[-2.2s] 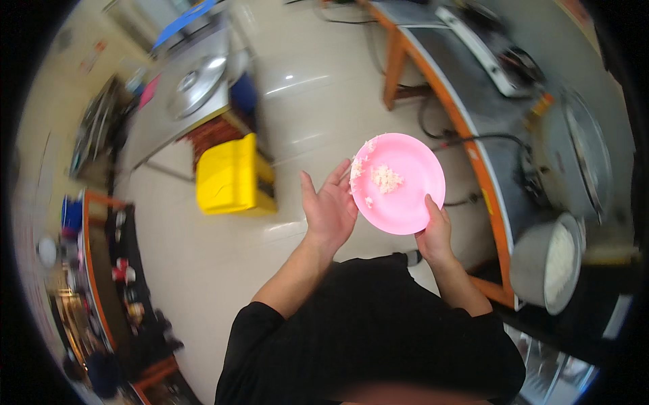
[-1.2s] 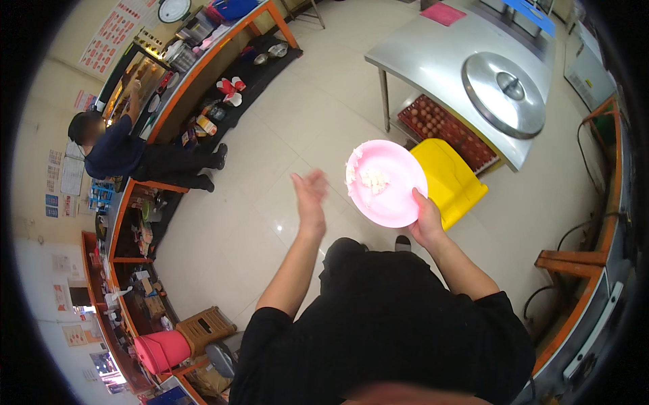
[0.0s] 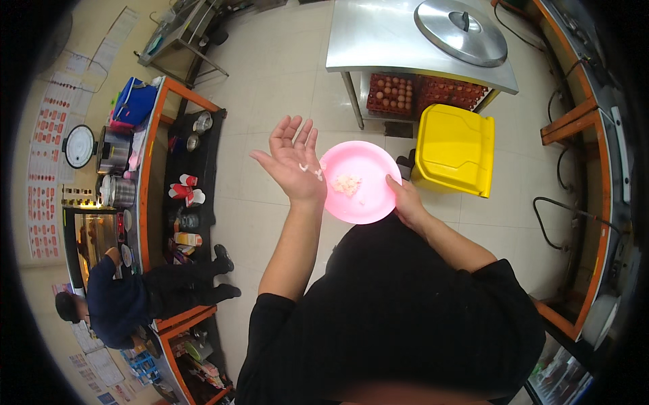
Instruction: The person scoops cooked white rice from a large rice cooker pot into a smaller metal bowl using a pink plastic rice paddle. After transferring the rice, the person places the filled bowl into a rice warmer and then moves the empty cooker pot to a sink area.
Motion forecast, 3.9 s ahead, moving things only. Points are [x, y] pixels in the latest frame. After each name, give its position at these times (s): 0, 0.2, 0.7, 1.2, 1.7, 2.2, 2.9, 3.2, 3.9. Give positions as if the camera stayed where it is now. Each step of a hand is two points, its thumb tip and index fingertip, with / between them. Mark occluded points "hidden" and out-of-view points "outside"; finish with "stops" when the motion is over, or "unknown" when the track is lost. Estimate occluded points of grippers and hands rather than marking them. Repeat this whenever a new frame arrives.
pink plastic plate: [360, 182] [359, 181] [429, 157] [464, 150] [415, 155] [423, 168] [565, 238] [570, 267] [592, 251]
left hand: [251, 151]/[288, 117] [255, 134]/[300, 106] [278, 117]/[313, 103] [305, 112]/[333, 112] [405, 112]/[400, 88] [393, 112]/[391, 73] [586, 193]/[576, 175] [585, 205]/[576, 202] unknown
right hand: [388, 177]/[378, 181] [386, 176]/[377, 179] [437, 169]/[438, 166] [461, 169]/[468, 165] [428, 171]/[421, 169] [452, 181]/[437, 178] [568, 261]/[562, 249] [569, 286]/[564, 276] [592, 266]/[587, 260]

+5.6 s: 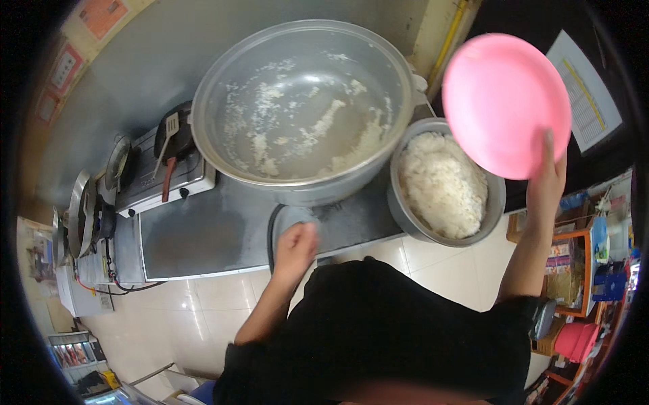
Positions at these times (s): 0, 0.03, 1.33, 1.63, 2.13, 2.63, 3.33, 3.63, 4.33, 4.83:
pink plastic plate: [506, 106] [489, 90] [378, 153] [367, 114] [370, 142] [347, 103] [312, 170] [321, 107] [294, 141] [305, 171]
left hand: [320, 225]/[321, 240] [296, 226]/[299, 241] [243, 223]/[248, 222] [235, 228]/[240, 226] [230, 235]/[238, 238] [232, 232]/[240, 236] [237, 231]/[244, 235] [229, 233]/[236, 239] [243, 231]/[248, 233] [230, 251]/[236, 253]
right hand: [547, 140]/[546, 129] [532, 116]/[536, 102] [357, 101]/[364, 105] [347, 79]/[339, 79] [338, 113]/[335, 112] [325, 79]/[331, 75] [300, 125]/[305, 120] [320, 81]/[326, 73] [276, 105]/[272, 99] [260, 130]/[259, 125]

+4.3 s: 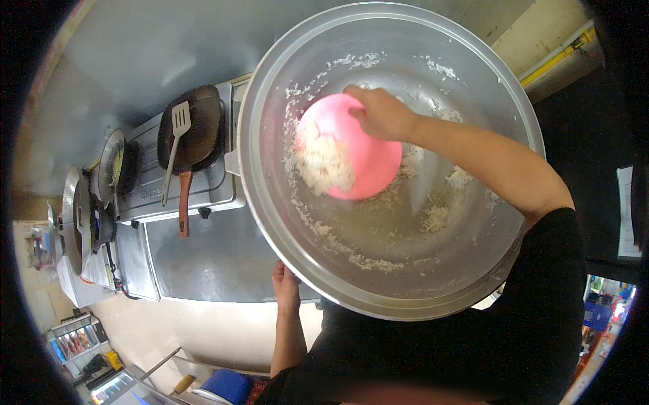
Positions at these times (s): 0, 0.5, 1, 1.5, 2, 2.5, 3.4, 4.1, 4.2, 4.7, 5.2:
pink plastic plate: [349, 147] [368, 193] [577, 221] [550, 246] [485, 222] [460, 231] [326, 260] [326, 260] [326, 260] hidden hidden
metal bowl of rice: [492, 298] [492, 298] [492, 298] [492, 298] [492, 298] [492, 298] [492, 298] [471, 291] [471, 289] [455, 326] [444, 336]
left hand: [289, 260]/[293, 259] [274, 284]/[279, 284] [239, 288]/[230, 282] [364, 318]/[363, 319] [437, 310]/[434, 310] [431, 313]/[427, 312] [420, 311]/[409, 300] [452, 323]/[451, 318] [451, 323]/[450, 315] [447, 348]/[446, 340] [449, 352]/[444, 348]
right hand: [353, 115]/[345, 104] [354, 174]/[343, 157] [609, 221]/[612, 200] [563, 277]/[572, 265] [536, 259]/[534, 251] [513, 267]/[507, 260] [535, 255]/[539, 236] [484, 187]/[485, 182] [483, 187]/[484, 179] [451, 238]/[454, 220] [408, 289]/[406, 263]

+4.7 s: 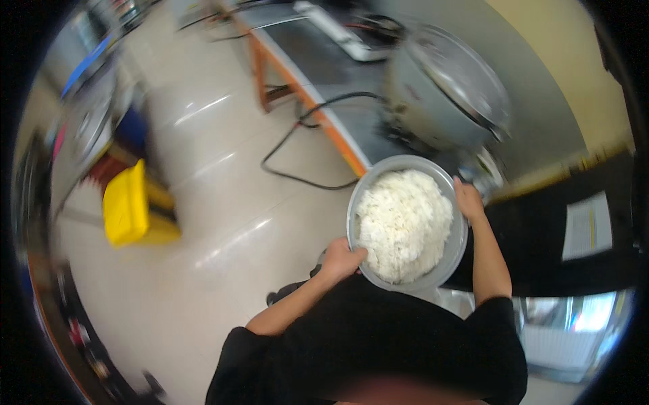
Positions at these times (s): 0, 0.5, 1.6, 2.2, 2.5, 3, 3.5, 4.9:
metal bowl of rice: [407, 224] [389, 214] [467, 198] [518, 191] [595, 128] hidden hidden hidden
left hand: [365, 251]/[366, 251] [356, 262]/[352, 260] [477, 278]/[466, 276] [517, 286]/[490, 281] unknown
right hand: [456, 179]/[457, 191] [425, 143]/[426, 152] [404, 65]/[394, 75] [494, 69]/[497, 91] outside unknown

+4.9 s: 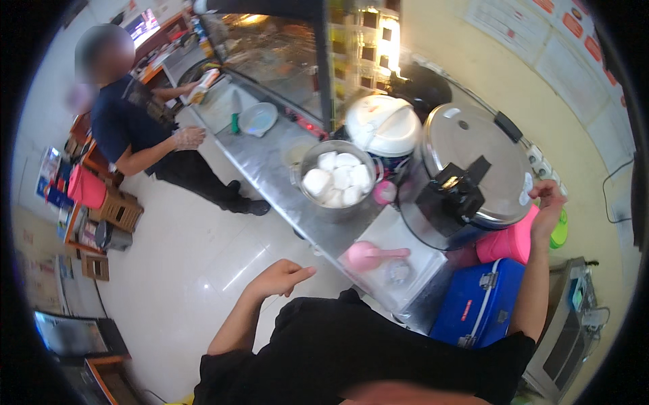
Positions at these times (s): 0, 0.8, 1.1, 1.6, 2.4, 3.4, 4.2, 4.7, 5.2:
left hand: [312, 271]/[292, 287] [183, 353]/[179, 349] [206, 373]/[207, 373] [248, 374]/[254, 375] [180, 397]/[184, 397] unknown
right hand: [552, 195]/[535, 188] [275, 225]/[280, 224] [273, 259]/[278, 253] [126, 294]/[128, 293] [133, 324]/[134, 321] unknown

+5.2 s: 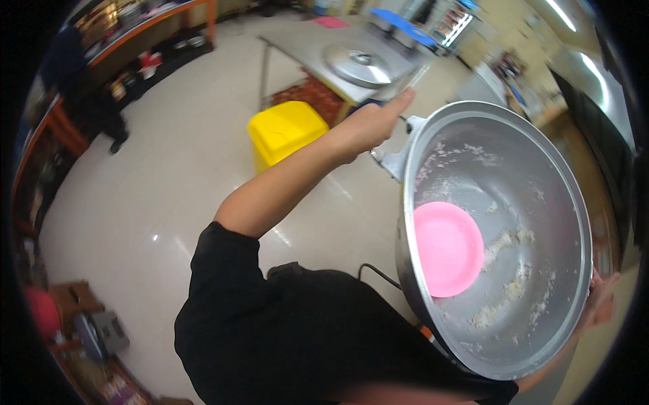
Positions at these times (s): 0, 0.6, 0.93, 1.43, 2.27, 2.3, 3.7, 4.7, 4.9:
pink plastic plate: [442, 249] [266, 227] [152, 250] [207, 382] [314, 134] [322, 132] [360, 54] [325, 65] [322, 66]
large rice cooker pot: [495, 239] [295, 187] [153, 195] [236, 382] [370, 105] [377, 102] [379, 26] [337, 42] [333, 45]
left hand: [409, 90]/[390, 132] [118, 230]/[138, 256] [47, 297]/[69, 313] unknown
right hand: [598, 262]/[575, 268] [472, 69]/[437, 97] [283, 21]/[265, 68] [406, 235]/[362, 252] [489, 153]/[465, 162] [493, 154]/[470, 164] [443, 25]/[444, 32] [370, 30]/[371, 36] [364, 32]/[365, 39]

